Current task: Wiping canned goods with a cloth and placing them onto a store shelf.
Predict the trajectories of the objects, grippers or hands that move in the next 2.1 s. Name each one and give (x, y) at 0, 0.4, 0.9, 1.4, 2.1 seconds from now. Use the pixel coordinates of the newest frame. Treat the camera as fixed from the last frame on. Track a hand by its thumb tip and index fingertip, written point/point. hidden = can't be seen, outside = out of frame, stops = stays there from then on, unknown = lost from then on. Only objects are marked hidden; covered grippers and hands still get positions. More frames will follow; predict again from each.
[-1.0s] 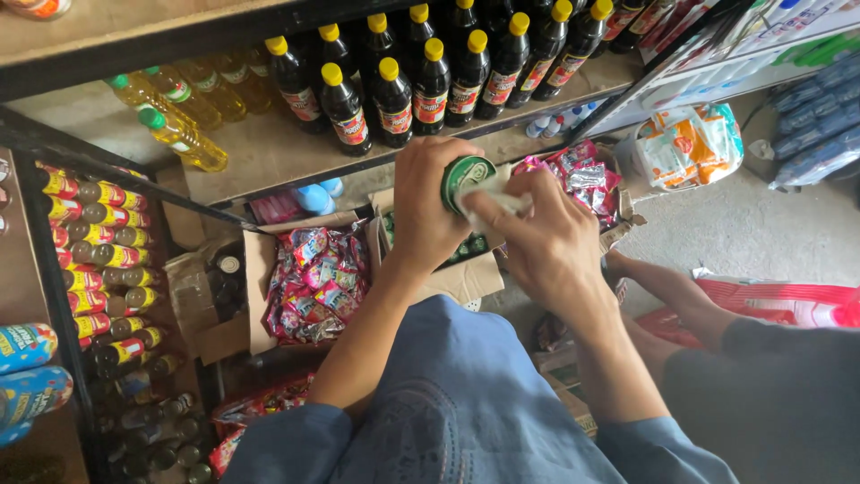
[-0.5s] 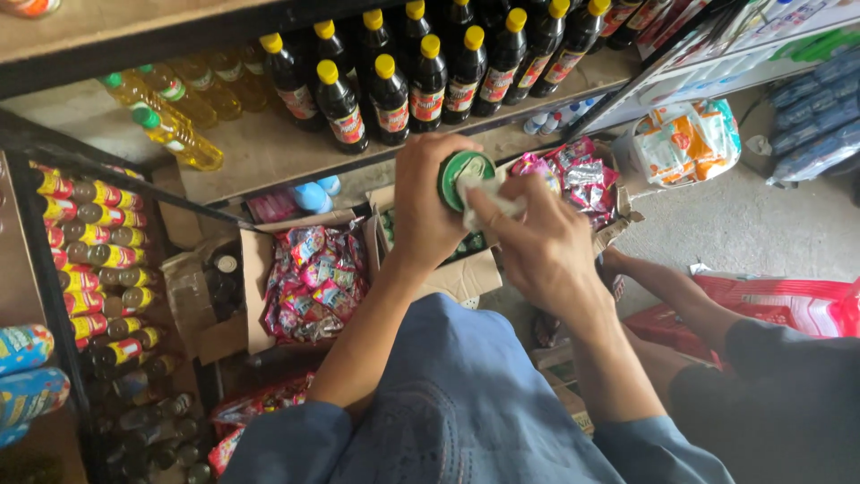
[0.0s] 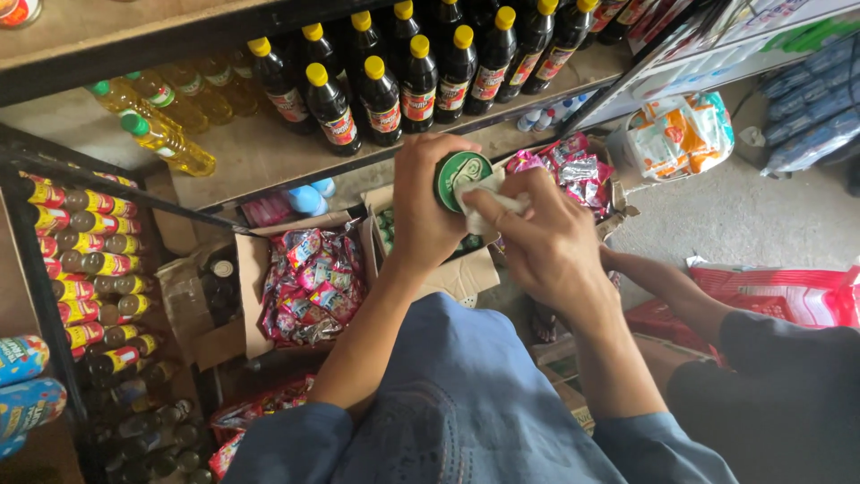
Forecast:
green can with pull-tab lid: (462, 181) (470, 190) (471, 201) (480, 222) (444, 320)
small off-white cloth: (488, 204) (502, 196) (494, 210) (489, 249) (472, 322)
left hand: (478, 178)/(470, 151) (491, 181)/(476, 156) (494, 181)/(482, 165) (499, 220)/(493, 195) (463, 305)/(463, 296)
right hand: (513, 217)/(479, 198) (529, 217)/(498, 197) (510, 235)/(490, 187) (515, 270)/(471, 245) (489, 353)/(456, 321)

